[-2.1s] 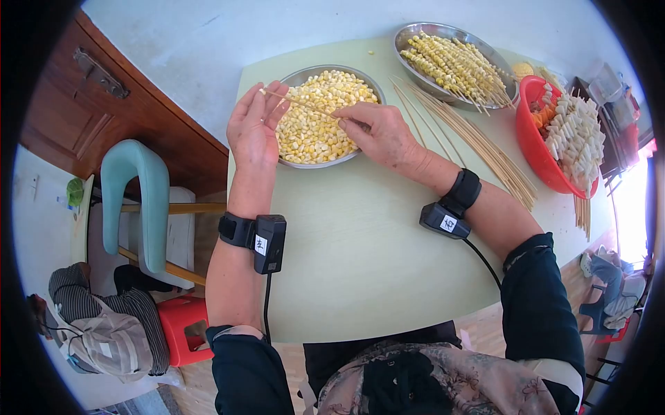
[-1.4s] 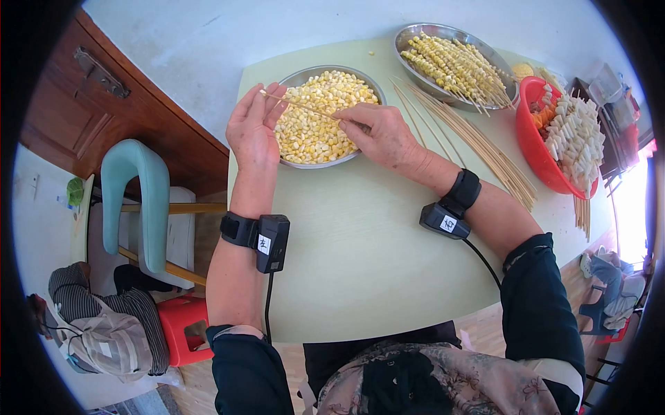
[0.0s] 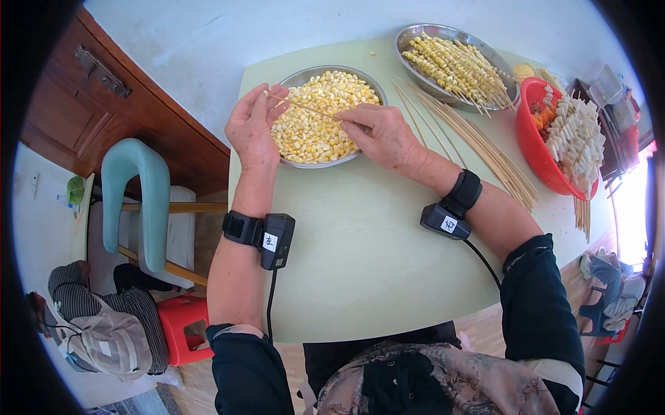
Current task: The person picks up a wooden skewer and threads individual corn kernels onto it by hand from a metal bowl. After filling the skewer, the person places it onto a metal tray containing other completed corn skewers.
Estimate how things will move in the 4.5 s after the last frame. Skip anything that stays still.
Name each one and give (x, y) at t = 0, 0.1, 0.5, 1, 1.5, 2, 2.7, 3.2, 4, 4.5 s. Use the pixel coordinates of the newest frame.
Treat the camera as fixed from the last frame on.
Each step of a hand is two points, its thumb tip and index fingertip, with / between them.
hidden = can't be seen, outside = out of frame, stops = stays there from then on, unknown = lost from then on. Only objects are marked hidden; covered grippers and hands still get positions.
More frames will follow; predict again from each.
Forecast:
wooden skewer: (310, 108) (310, 108) (311, 108) (315, 101) (319, 94) (322, 85) (319, 95) (316, 100) (314, 102) (312, 106)
left hand: (262, 94)/(267, 86) (265, 94)/(270, 86) (267, 93)/(272, 85) (271, 92)/(276, 82) (334, 110)/(341, 100) (330, 107)/(335, 93) (324, 131)/(317, 123) (307, 118)/(303, 112) (275, 92)/(285, 91) (260, 91)/(269, 89)

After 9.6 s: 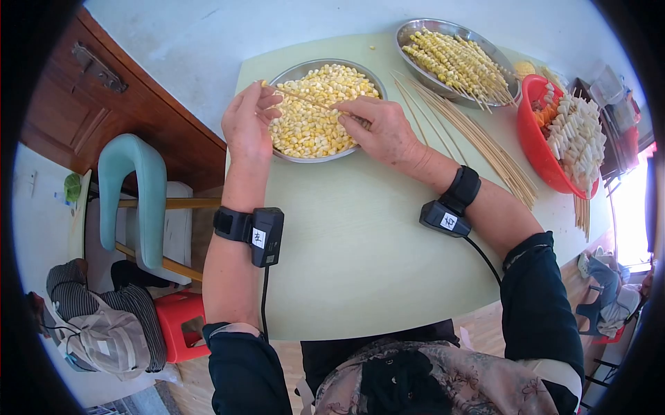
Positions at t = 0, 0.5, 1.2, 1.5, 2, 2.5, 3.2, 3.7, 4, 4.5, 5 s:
wooden skewer: (309, 101) (309, 100) (309, 101) (310, 100) (313, 96) (313, 93) (311, 96) (317, 99) (321, 98) (309, 94) (318, 89)
left hand: (255, 85)/(263, 83) (257, 83)/(265, 82) (262, 83)/(272, 80) (266, 84)/(276, 81) (314, 95)/(323, 99) (322, 102)/(326, 106) (287, 95)/(285, 85) (318, 116)/(318, 105) (301, 95)/(305, 92) (291, 87)/(300, 79) (286, 85)/(290, 75)
right hand: (345, 118)/(340, 110) (344, 119)/(338, 109) (344, 119)/(340, 110) (345, 118)/(340, 110) (348, 118)/(340, 92) (347, 116)/(336, 99) (345, 117)/(335, 102) (345, 116)/(333, 97) (347, 116)/(337, 99) (346, 117)/(337, 100) (353, 112)/(344, 93)

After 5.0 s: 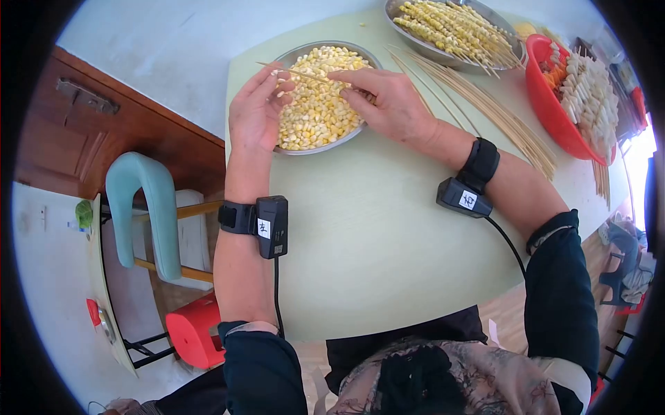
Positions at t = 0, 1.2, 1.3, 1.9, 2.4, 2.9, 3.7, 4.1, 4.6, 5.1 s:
corn kernel: (275, 73) (256, 76) (257, 76) hidden hidden hidden (258, 74) stops
left hand: (273, 76)/(277, 65) (259, 80)/(257, 70) (258, 80)/(256, 70) (260, 78)/(256, 71) (258, 79)/(260, 71) (259, 78)/(263, 70) (264, 80)/(254, 68) (261, 78)/(254, 75) stops

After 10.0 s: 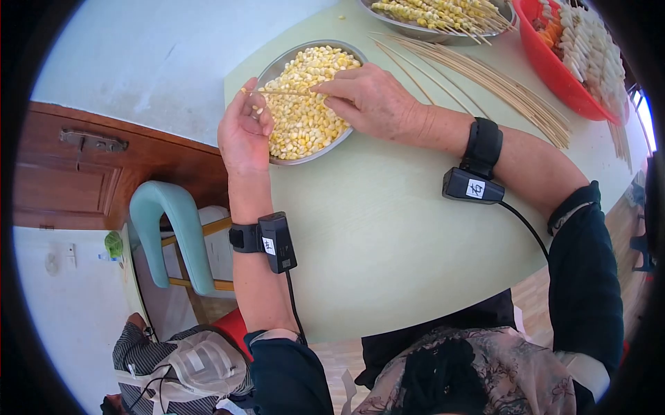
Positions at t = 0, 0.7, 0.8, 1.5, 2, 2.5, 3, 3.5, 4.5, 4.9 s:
left hand: (240, 92)/(254, 80) (243, 93)/(260, 79) (243, 92)/(260, 80) (245, 95)/(265, 82) (245, 92)/(262, 82) (272, 86)/(290, 76) (283, 88)/(301, 77) (286, 97)/(264, 76) (261, 96)/(265, 90) (247, 99)/(248, 90)

